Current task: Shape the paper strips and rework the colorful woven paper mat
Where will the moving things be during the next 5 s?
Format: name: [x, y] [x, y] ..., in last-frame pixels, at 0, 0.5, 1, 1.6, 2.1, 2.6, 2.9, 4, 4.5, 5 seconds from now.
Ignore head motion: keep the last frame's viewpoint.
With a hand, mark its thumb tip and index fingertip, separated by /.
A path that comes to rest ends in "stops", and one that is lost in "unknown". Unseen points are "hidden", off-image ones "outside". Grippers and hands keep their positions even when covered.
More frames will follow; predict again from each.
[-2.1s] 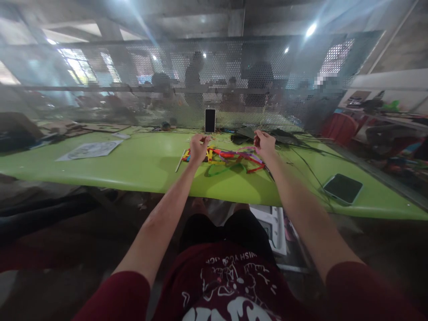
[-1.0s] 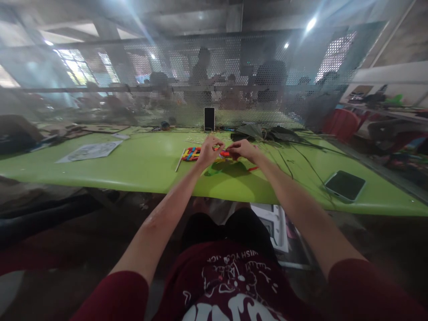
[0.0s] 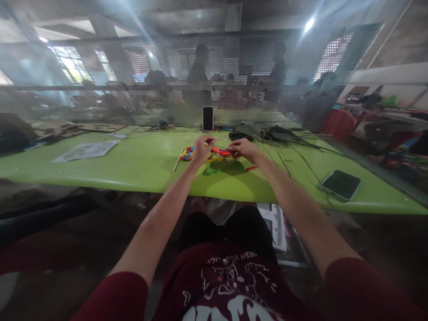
left hand: [216, 139]/[215, 142] [211, 138]/[211, 141] [205, 133]/[206, 136] [204, 133]/[205, 137] [210, 135]/[208, 139] [212, 135]/[210, 140] [211, 136]/[209, 140] [214, 136]/[210, 141] [212, 138]/[210, 142] [212, 139]/[209, 143]
right hand: [226, 149]/[227, 150] [237, 143]/[237, 144] [241, 141]/[242, 143] [262, 130]/[260, 131] [259, 125]/[261, 130] [258, 129]/[260, 131] [257, 127]/[258, 129] [252, 127]/[254, 130] [253, 130]/[253, 132] [251, 131]/[251, 133]

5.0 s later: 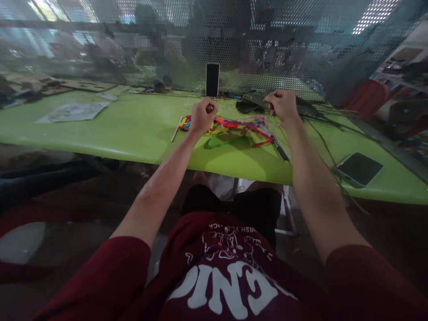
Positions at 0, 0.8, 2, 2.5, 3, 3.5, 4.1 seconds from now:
left hand: [217, 107]/[214, 112] [218, 110]/[215, 114] [217, 113]/[217, 117] [223, 116]/[224, 114] [229, 124]/[232, 121] [233, 114]/[233, 116] [239, 122]/[239, 123]
right hand: [266, 98]/[266, 101] [258, 105]/[263, 100] [253, 107]/[253, 110] [243, 114]/[244, 116] [234, 120]/[234, 122] [248, 117]/[245, 120] [245, 127]/[242, 128]

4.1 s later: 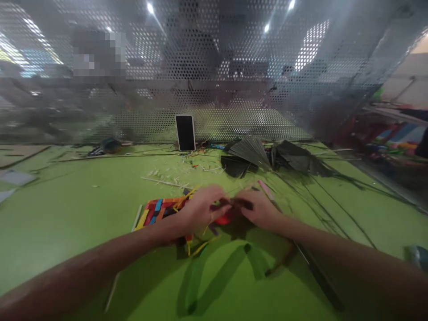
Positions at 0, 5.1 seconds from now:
left hand: [228, 206]/[228, 206] [184, 210]/[183, 215]

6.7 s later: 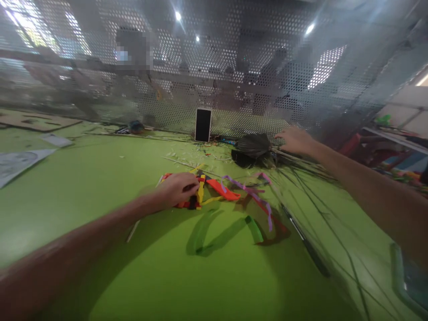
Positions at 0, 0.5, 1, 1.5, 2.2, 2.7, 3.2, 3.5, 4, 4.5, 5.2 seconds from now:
colorful woven paper mat: [182, 193] [182, 193] [182, 193] [182, 193] [175, 192] [154, 170] [220, 228] [244, 238] [238, 231] [234, 236] [240, 217]
purple paper strip: [254, 193] [235, 185] [241, 197] [232, 203] [241, 199] [235, 201] [292, 225] stops
red paper strip: [278, 232] [278, 232] [271, 215] [268, 226] [263, 241] [262, 241] hidden hidden hidden hidden hidden
left hand: [199, 186]/[196, 192] [199, 185]/[197, 189] [231, 203]/[238, 182] [208, 183]/[212, 176] [188, 184]/[188, 165] [171, 155]/[164, 151] [241, 210]/[238, 196] [247, 217]/[247, 201] [238, 212]/[237, 202] [235, 218]/[237, 208] [235, 201]/[226, 191]
right hand: [279, 145]/[274, 138] [250, 186]/[242, 185] [256, 197]/[242, 191] [253, 215]/[241, 210] [252, 217]/[236, 211] [253, 216]/[240, 212] [261, 198]/[254, 195] [255, 215]/[250, 199] [261, 198]/[254, 198] [254, 209]/[260, 212] [261, 203]/[250, 185]

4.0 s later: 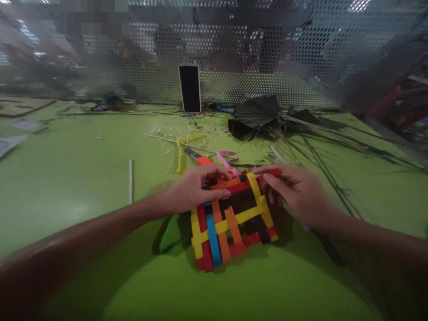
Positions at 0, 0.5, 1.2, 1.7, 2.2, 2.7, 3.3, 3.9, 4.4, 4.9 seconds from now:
colorful woven paper mat: [229, 220] [225, 225] [231, 204] [229, 195] [224, 211] [220, 209] [223, 218] [230, 222] [237, 216] [239, 215]
left hand: [232, 195]/[233, 182] [228, 202]/[233, 189] [227, 182]/[219, 171] [224, 182]/[219, 164] [229, 184]/[221, 191] [228, 179]/[222, 186] [227, 179]/[224, 178] [226, 174]/[223, 174] [217, 168]/[213, 161] [222, 175]/[221, 166]
right hand: [263, 176]/[253, 177] [253, 191]/[261, 194] [261, 185]/[248, 162] [262, 175]/[257, 167] [257, 179]/[249, 171] [256, 182]/[248, 174] [256, 187]/[247, 180] [257, 186]/[247, 179] [260, 178]/[253, 171] [260, 177]/[252, 167]

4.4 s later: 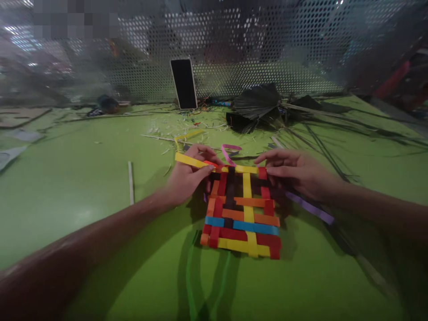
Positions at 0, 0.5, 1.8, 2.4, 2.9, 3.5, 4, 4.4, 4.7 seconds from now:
colorful woven paper mat: [241, 210] [243, 209] [225, 189] [229, 185] [232, 183] [241, 169] [241, 167] [235, 165] [215, 139]
left hand: [218, 164]/[213, 157] [223, 169]/[221, 161] [217, 158]/[214, 156] [219, 162]/[216, 152] [222, 163]/[223, 155] [223, 159]/[225, 161] [223, 157]/[226, 161] [221, 153]/[221, 157] [213, 150]/[210, 148]
right hand: [263, 170]/[255, 164] [262, 169]/[254, 160] [322, 127]/[318, 117] [252, 147]/[246, 131] [227, 144]/[220, 144] [231, 127]/[232, 129] [230, 127]/[234, 131] [228, 129]/[230, 121] [211, 162]/[224, 161]

